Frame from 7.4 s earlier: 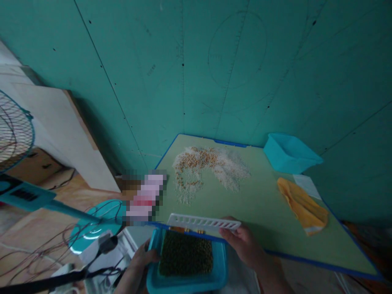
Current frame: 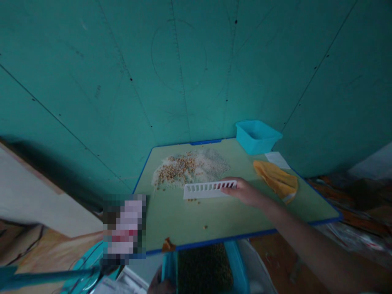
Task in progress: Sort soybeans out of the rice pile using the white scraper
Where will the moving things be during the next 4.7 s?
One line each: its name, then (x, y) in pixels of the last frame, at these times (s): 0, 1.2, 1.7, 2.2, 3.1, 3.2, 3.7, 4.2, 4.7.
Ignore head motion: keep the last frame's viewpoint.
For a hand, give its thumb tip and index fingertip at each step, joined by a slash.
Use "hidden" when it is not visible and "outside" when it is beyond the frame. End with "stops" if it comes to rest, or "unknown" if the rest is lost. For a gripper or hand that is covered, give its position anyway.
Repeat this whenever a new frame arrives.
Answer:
white slotted scraper: (210, 189) (207, 185) (208, 184) (207, 189) (209, 213) (210, 222) (209, 263) (216, 232) (189, 222)
teal tub of beans: (205, 269) (203, 276) (203, 277) (203, 276) (203, 273) (202, 274) (203, 288) (202, 279) (202, 280)
left hand: (171, 284)/(170, 273) (169, 288)/(169, 278) (170, 290)/(167, 283) (170, 287)/(169, 281) (174, 282)/(174, 269) (175, 282)/(176, 264) stops
right hand: (219, 190)/(216, 187) (216, 187)/(214, 184) (217, 185)/(214, 183) (217, 191)/(214, 188) (221, 213)/(215, 213) (224, 222)/(216, 221) (234, 267)/(218, 262) (230, 236)/(222, 236) (214, 231)/(194, 226)

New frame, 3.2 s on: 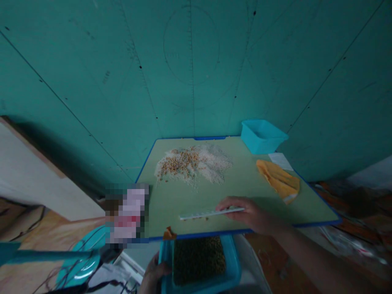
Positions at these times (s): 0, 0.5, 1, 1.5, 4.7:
white slotted scraper: (211, 214) (208, 252) (217, 223) (190, 213) (190, 189)
teal tub of beans: (200, 263) (200, 276) (199, 268) (199, 268) (193, 261)
left hand: (174, 268)/(174, 252) (172, 266)/(176, 248) (172, 270)/(174, 252) (173, 269)/(176, 250) (165, 274)/(161, 266)
right hand: (225, 215)/(217, 214) (233, 257)/(218, 251) (231, 228)/(222, 228) (214, 223)/(195, 217) (200, 191)/(195, 190)

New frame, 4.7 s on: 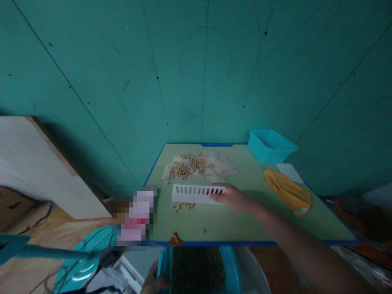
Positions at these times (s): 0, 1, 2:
white slotted scraper: (198, 194) (193, 206) (195, 202)
left hand: (169, 281)/(165, 272) (171, 283)/(170, 261) (169, 280)/(171, 260)
right hand: (208, 197)/(203, 195) (207, 208)/(202, 207) (209, 205)/(204, 202)

